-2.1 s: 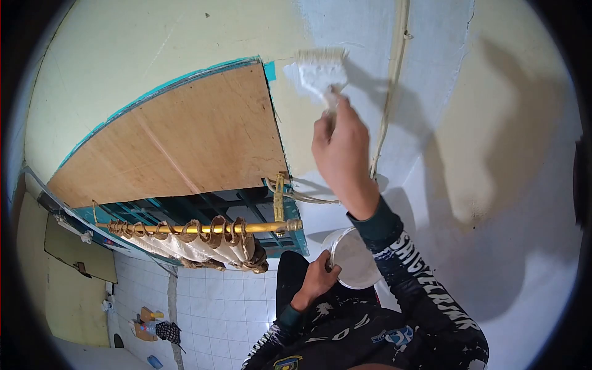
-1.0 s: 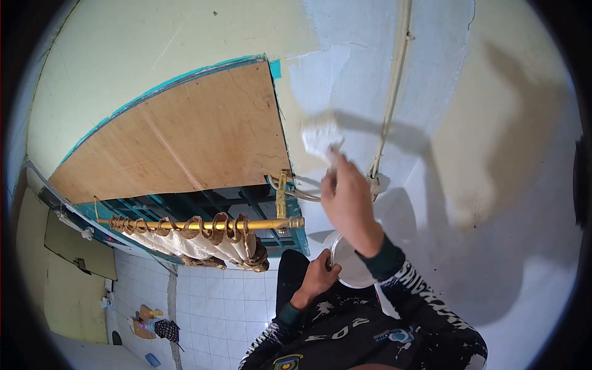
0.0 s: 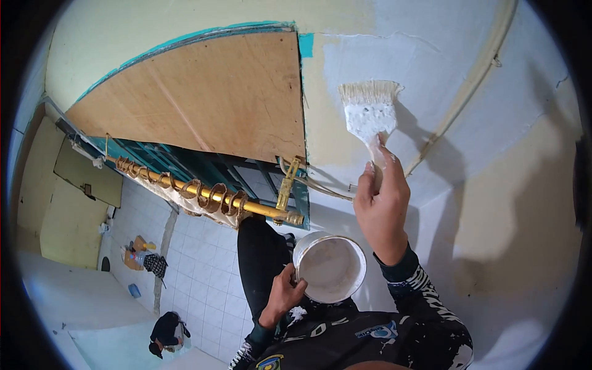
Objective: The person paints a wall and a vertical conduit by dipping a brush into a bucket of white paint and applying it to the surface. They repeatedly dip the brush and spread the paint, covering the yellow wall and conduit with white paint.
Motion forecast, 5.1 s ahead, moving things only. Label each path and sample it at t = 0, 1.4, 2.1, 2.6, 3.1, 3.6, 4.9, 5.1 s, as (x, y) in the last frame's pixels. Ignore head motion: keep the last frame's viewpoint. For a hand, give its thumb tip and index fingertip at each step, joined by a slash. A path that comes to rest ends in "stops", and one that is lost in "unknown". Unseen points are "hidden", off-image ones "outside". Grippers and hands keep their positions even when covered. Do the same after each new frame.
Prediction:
wide white paintbrush: (372, 121) (372, 127) (370, 128) (377, 120) (370, 126) (336, 66) (328, 275) (314, 284)
small white paint bucket: (329, 267) (311, 279) (307, 279) (301, 277) (303, 281) (308, 283) (305, 279) (311, 279)
left hand: (305, 280)/(296, 279) (285, 291)/(278, 290) (291, 296)/(281, 293) (299, 298)/(288, 294) (292, 300)/(282, 294) (284, 293)/(277, 291) (280, 289)/(278, 285) (288, 290)/(282, 287)
right hand: (372, 168)/(379, 138) (375, 169)/(382, 142) (376, 165)/(380, 143) (380, 159)/(389, 143) (374, 163)/(379, 141) (340, 124)/(349, 83) (354, 289)/(347, 272) (328, 294)/(321, 283)

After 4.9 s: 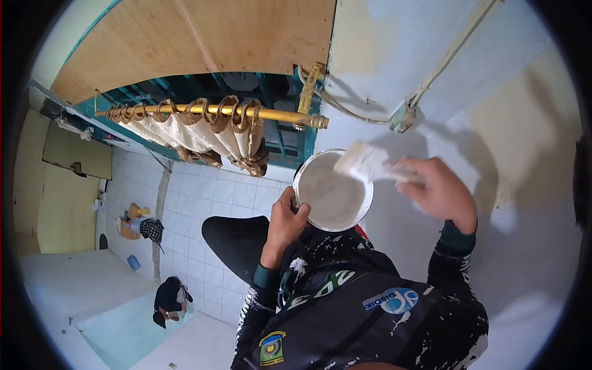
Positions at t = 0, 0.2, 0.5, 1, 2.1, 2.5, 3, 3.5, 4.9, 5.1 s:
wide white paintbrush: (373, 166) (344, 193) (332, 194) (334, 202) (371, 161) (392, 42) outside outside (402, 30) (381, 70)
small white paint bucket: (333, 190) (338, 192) (340, 194) (341, 192) (340, 193) (339, 196) stops
left hand: (306, 204)/(301, 201) (313, 206)/(306, 204) (316, 208)/(307, 206) (316, 206)/(306, 203) (311, 205)/(305, 205) (310, 211)/(301, 211) (307, 220)/(300, 217) stops
right hand: (403, 179)/(393, 160) (361, 204)/(352, 193) (344, 203)/(343, 204) (351, 206)/(350, 206) (398, 184)/(385, 173) (388, 83)/(401, 57) (371, 6)/outside outside (395, 64)/(409, 42) (372, 98)/(386, 77)

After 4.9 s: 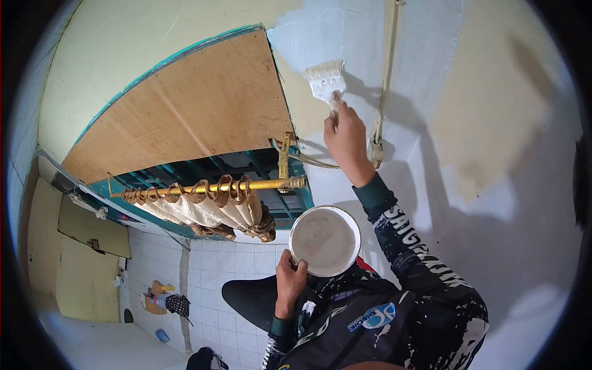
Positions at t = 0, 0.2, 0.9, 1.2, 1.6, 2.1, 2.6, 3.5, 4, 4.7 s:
wide white paintbrush: (328, 87) (331, 123) (325, 118) (326, 69) (330, 139) (329, 136) (332, 74) (329, 134) (307, 64) (302, 31)
right hand: (333, 117)/(337, 94) (331, 150)/(337, 128) (333, 126)/(337, 122) (331, 98)/(336, 75) (332, 161)/(334, 145) (333, 144)/(335, 144) (337, 101)/(341, 83) (336, 141)/(340, 135) (313, 92)/(318, 71) (308, 60)/(311, 39)

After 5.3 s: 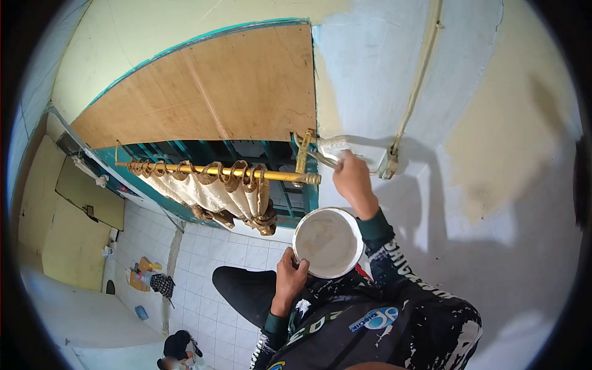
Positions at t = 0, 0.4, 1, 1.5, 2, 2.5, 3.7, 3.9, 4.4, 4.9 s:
wide white paintbrush: (335, 151) (337, 47) (353, 175) (328, 242) (325, 249) (325, 250) (358, 177) (351, 126) (335, 70) (335, 80)
right hand: (339, 161)/(342, 154) (335, 80)/(346, 53) (376, 184)/(371, 170) (338, 248)/(337, 246) (336, 252)/(336, 253) (341, 247)/(340, 248) (382, 198)/(365, 192) (358, 163)/(355, 142) (332, 101)/(340, 80) (333, 112)/(343, 92)

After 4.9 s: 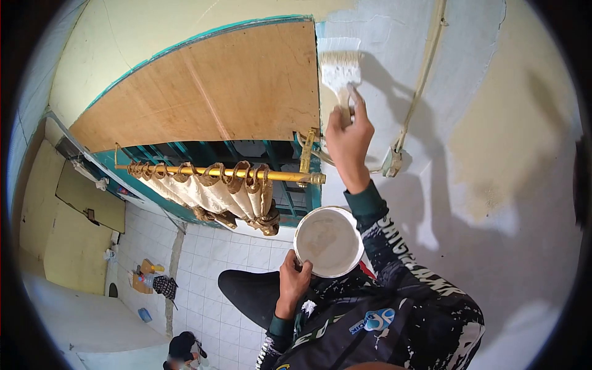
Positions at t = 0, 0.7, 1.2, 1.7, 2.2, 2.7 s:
wide white paintbrush: (340, 78) (341, 89) (336, 129) (335, 125) (339, 160) (344, 100)
right hand: (339, 111)/(349, 90) (340, 122)/(349, 102) (336, 151)/(345, 133) (333, 148)/(342, 133) (339, 172)/(346, 159) (346, 119)/(359, 104)

